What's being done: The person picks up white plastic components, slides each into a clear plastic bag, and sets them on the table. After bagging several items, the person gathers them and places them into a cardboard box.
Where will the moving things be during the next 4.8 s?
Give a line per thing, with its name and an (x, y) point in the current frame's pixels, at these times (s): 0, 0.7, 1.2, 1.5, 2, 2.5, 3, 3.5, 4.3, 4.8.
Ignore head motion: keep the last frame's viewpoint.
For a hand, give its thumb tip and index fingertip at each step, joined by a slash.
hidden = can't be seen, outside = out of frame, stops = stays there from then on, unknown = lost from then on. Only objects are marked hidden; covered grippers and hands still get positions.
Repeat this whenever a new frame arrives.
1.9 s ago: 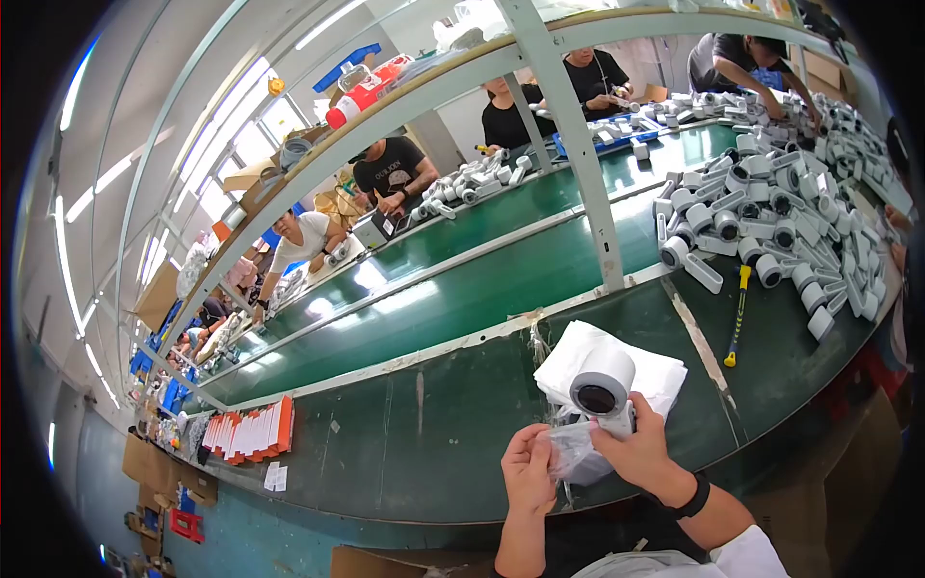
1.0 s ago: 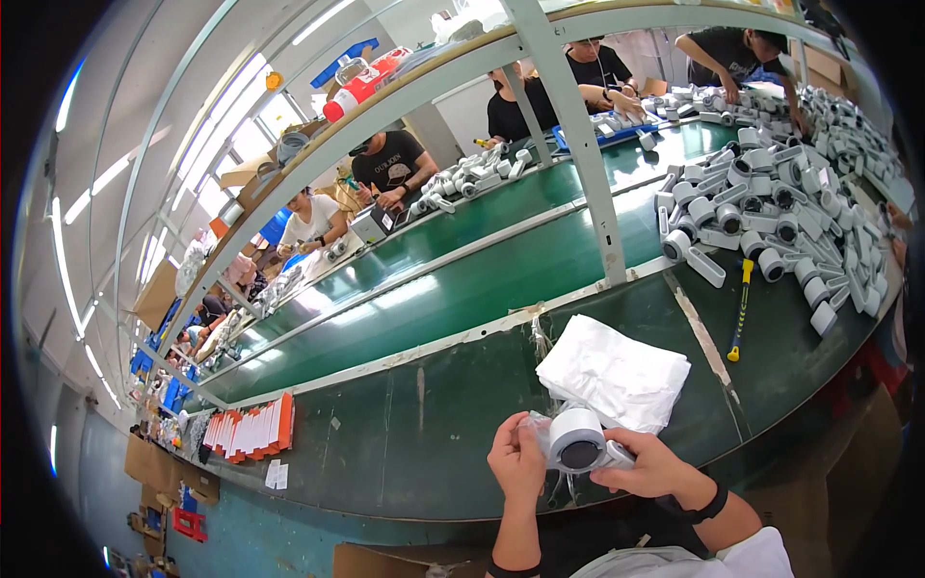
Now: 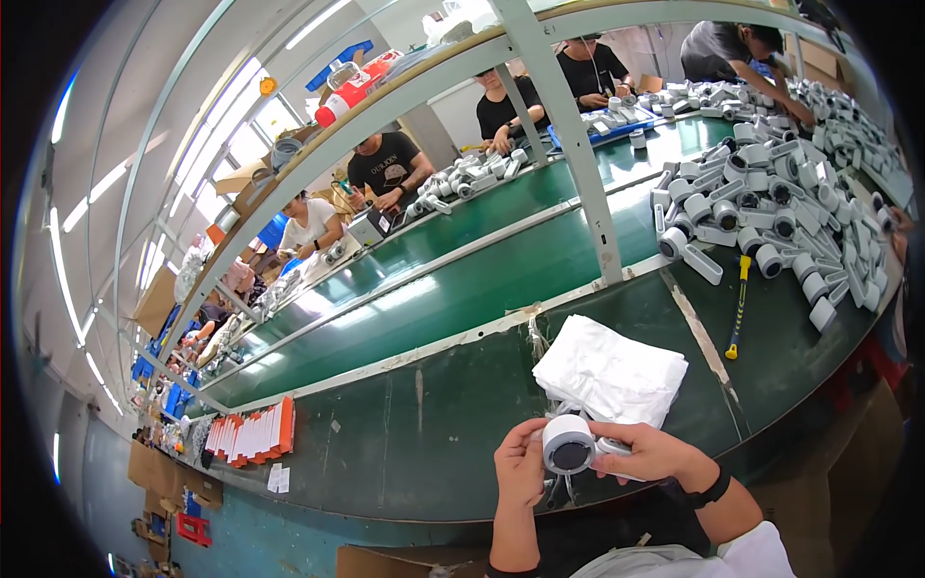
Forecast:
white handheld fan: (578, 445) (574, 458) (581, 432) (598, 431) (576, 449) (564, 427) (558, 420) (563, 407) (528, 419) (522, 432)
clear plastic bag: (558, 433) (566, 427) (568, 463) (556, 447) (555, 434) (509, 436) (519, 413) (547, 397) (516, 407) (514, 415)
left hand: (540, 433)/(543, 418) (538, 430)/(541, 418) (538, 428)/(537, 416) (536, 424)/(535, 415) (546, 431)/(547, 419) (570, 439)/(573, 424) (552, 444)/(558, 427) (572, 452)/(564, 450) (523, 432)/(529, 413) (516, 439)/(527, 422)
right hand: (595, 464)/(581, 429) (594, 475)/(591, 418) (596, 456)/(588, 439) (612, 457)/(604, 408) (593, 464)/(584, 434) (575, 449)/(580, 405) (566, 439)/(571, 405) (570, 416)/(571, 399) (543, 421)/(532, 416) (558, 412)/(560, 413)

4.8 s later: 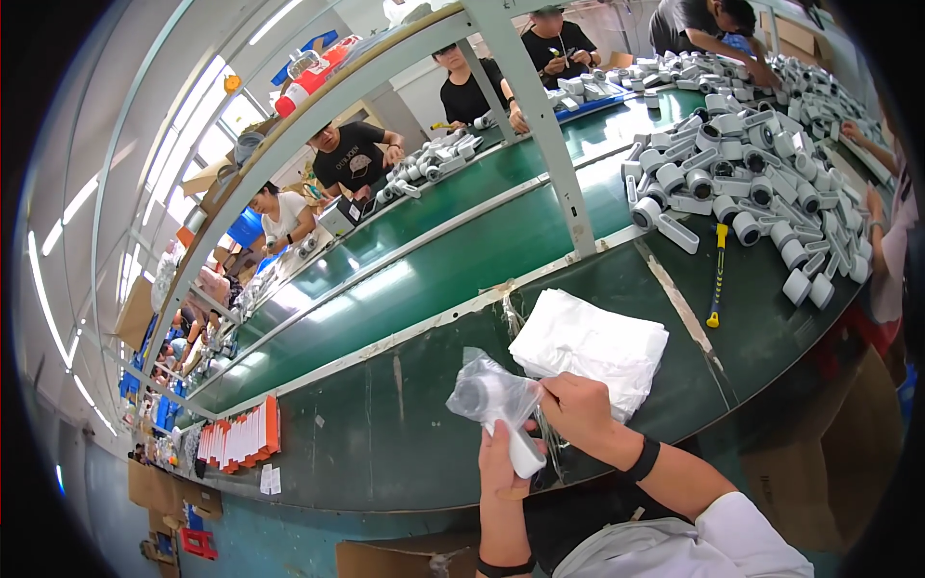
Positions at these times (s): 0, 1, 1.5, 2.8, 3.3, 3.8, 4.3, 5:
white handheld fan: (502, 413) (464, 409) (391, 423) (405, 421) stops
clear plastic bag: (491, 396) (450, 398) (391, 419) (406, 426) stops
white handheld fan: (825, 285) (825, 285) (825, 285) (842, 289) (697, 350) (632, 326) (644, 317) (656, 347)
left hand: (496, 420)/(506, 403) (487, 420)/(459, 405) (401, 441)/(383, 435) (588, 422)/(586, 406) (628, 370)/(620, 364) (605, 363)/(605, 354) (571, 356)/(575, 353) (577, 359)/(578, 358)
right hand: (536, 390)/(539, 392) (532, 445)/(544, 402) (553, 458)/(555, 449) (837, 312)/(840, 298) (678, 388)/(683, 364) (621, 366)/(638, 340) (628, 354)/(644, 331) (650, 382)/(666, 356)

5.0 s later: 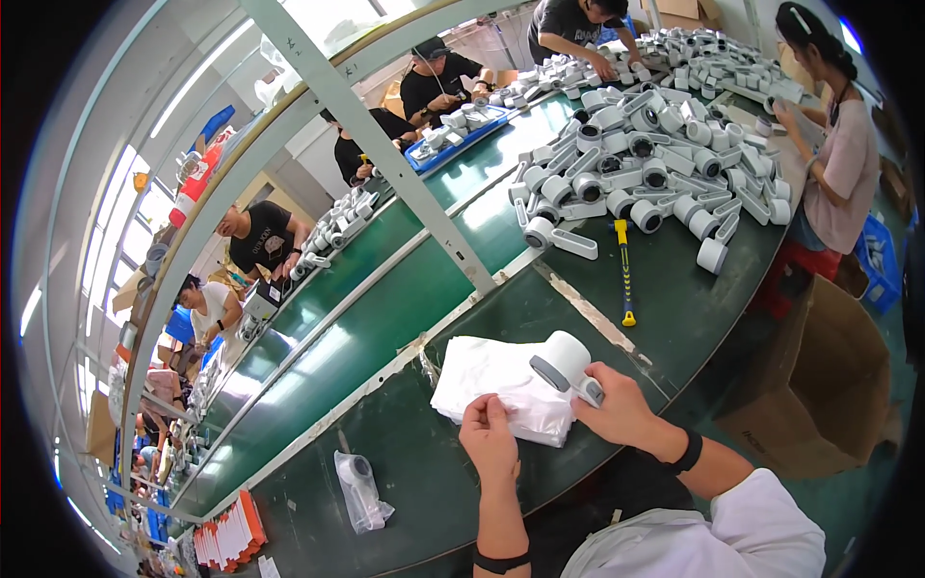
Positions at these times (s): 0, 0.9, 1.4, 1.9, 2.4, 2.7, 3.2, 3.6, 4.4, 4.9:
white handheld fan: (568, 368) (560, 420) (555, 410) (544, 402) (544, 399) (553, 394) (549, 377) (552, 382) (511, 424) (503, 434)
clear plastic bag: (513, 409) (523, 415) (520, 410) (514, 405) (514, 394) (518, 383) (531, 375) (537, 382) (490, 422) (489, 428)
left hand: (497, 398)/(499, 395) (515, 410)/(515, 405) (535, 427)/(532, 413) (551, 433)/(554, 420) (531, 418)/(525, 413) (529, 421)/(523, 411) (534, 431)/(528, 429) (557, 456)/(555, 453) (507, 458)/(480, 456) (466, 447)/(480, 424)
right hand: (575, 401)/(584, 371) (577, 434)/(554, 396) (569, 426)/(561, 386) (555, 418)/(555, 367) (546, 405)/(544, 374) (556, 394)/(538, 391) (546, 381)/(547, 368) (553, 389)/(548, 343) (516, 437)/(510, 384) (513, 449)/(503, 392)

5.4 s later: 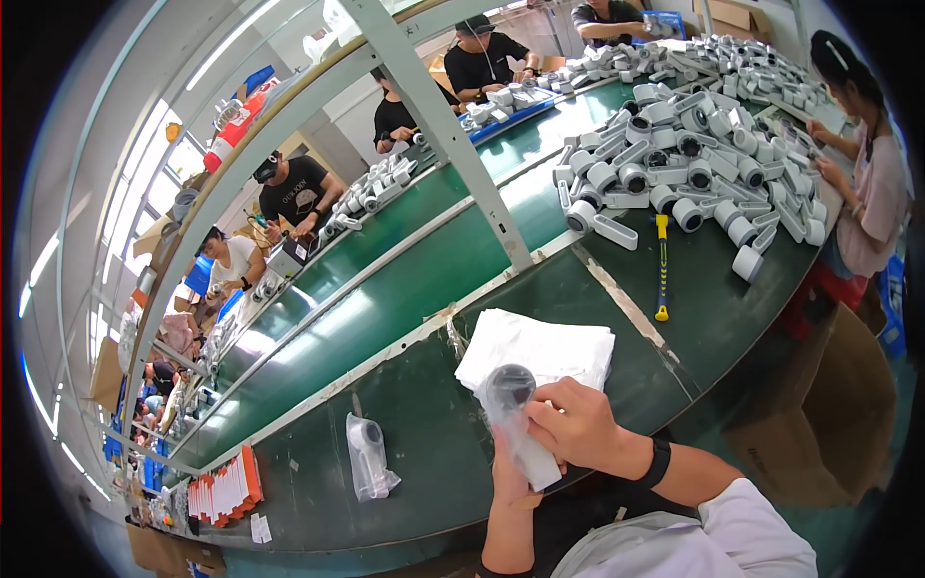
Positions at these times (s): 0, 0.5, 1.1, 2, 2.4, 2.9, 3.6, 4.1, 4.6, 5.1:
white handheld fan: (519, 422) (488, 427) (457, 430) (448, 427) (401, 437) (309, 469) (339, 455) (350, 458) stops
clear plastic bag: (510, 412) (480, 410) (460, 414) (445, 422) (391, 430) (308, 472) (338, 456) (354, 461) stops
white handheld fan: (752, 259) (752, 259) (752, 259) (752, 259) (752, 259) (752, 259) (752, 259) (752, 259) (748, 266) (779, 286)
left hand: (490, 424)/(532, 411) (454, 433)/(503, 409) (444, 438)/(474, 417) (471, 434)/(455, 412) (415, 451)/(427, 431) (337, 495)/(328, 497) (370, 483)/(353, 475) (349, 475)/(324, 475) (570, 407)/(566, 394) (566, 390)/(564, 384)
right hand: (531, 417)/(532, 403) (525, 422)/(523, 398) (549, 436)/(543, 429) (517, 447)/(525, 436) (543, 460)/(555, 461) (554, 467)/(561, 465) (547, 472)/(552, 467) (684, 379)/(685, 377) (772, 264)/(760, 236) (757, 308)/(763, 287)

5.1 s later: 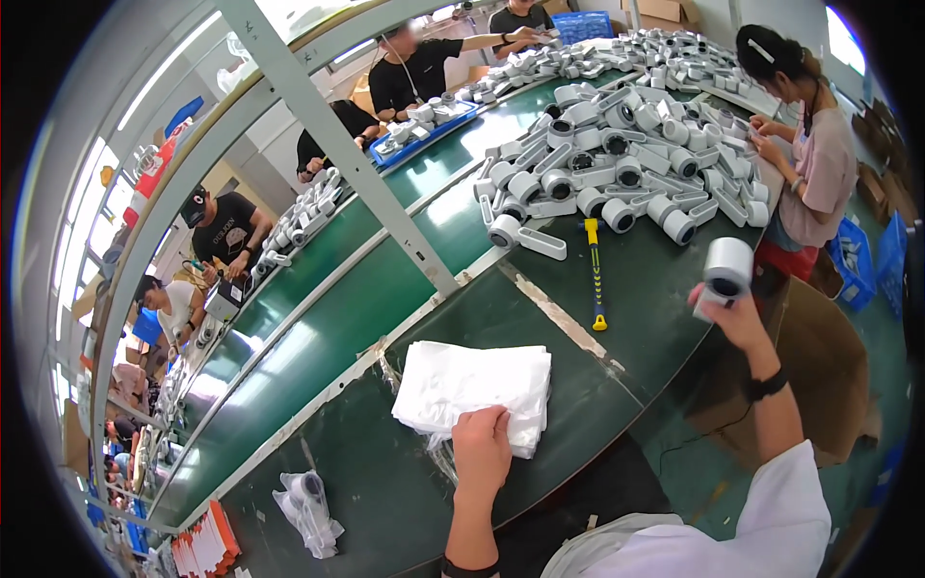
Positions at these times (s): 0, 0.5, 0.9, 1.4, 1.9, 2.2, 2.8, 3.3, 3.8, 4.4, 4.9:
white handheld fan: (724, 277) (514, 365) (522, 358) (513, 359) (515, 359) (497, 371) (517, 363) (536, 396) (550, 446) (548, 451) (539, 426)
clear plastic bag: hidden (492, 410) (479, 407) (486, 409) (484, 408) (480, 409) (471, 410) (487, 416) (492, 410) (495, 418) (497, 416)
left hand: (507, 415)/(505, 410) (492, 413)/(491, 406) (472, 411)/(472, 406) (487, 414)/(486, 408) (487, 413)/(486, 408) (485, 416)/(485, 409) (465, 417)/(462, 410) (478, 413)/(477, 405) (504, 418)/(501, 410) (491, 422)/(490, 418) (490, 429)/(491, 426)
right hand: (702, 303)/(707, 280) (503, 416)/(509, 396) (517, 399)/(521, 386) (507, 404)/(508, 386) (507, 401)/(509, 383) (494, 410)/(498, 395) (512, 402)/(514, 382) (551, 420)/(554, 393) (573, 466)/(563, 393) (571, 460)/(543, 412) (553, 441)/(537, 404)

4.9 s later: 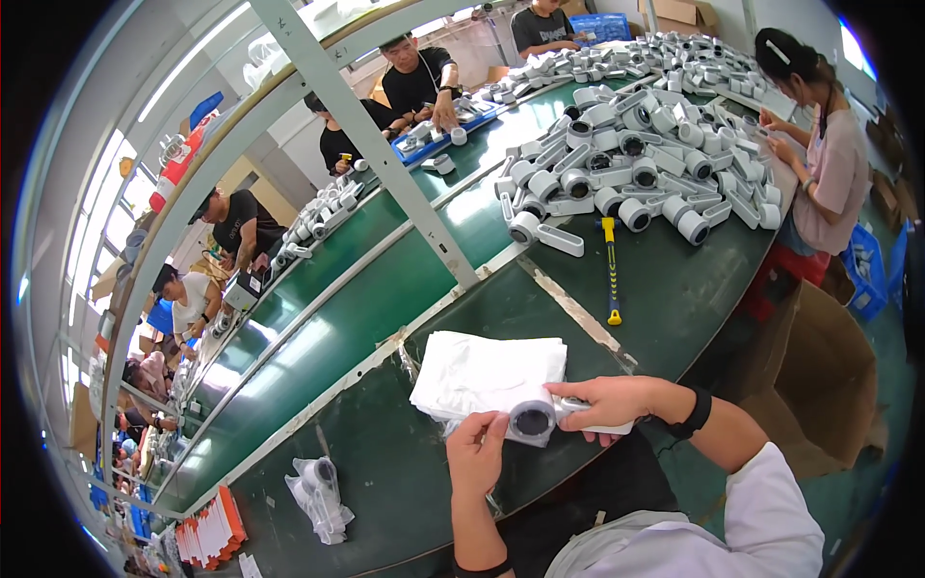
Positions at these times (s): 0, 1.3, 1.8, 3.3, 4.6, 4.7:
white handheld fan: (554, 416) (469, 448) (267, 509) (307, 494) stops
clear plastic bag: (513, 406) (465, 434) (260, 505) (308, 496) stops
white handheld fan: (698, 227) (698, 227) (698, 227) (698, 227) (678, 299) (653, 332)
left hand: (506, 417)/(507, 414) (459, 436)/(480, 413) (326, 515)/(301, 515) (320, 555)/(311, 560) (535, 414)/(528, 406) (536, 408)/(532, 402)
right hand: (568, 429)/(553, 394) (530, 414)/(527, 408) (537, 490)/(536, 483) (528, 490)/(527, 487) (674, 329)/(670, 302) (646, 370)/(649, 332)

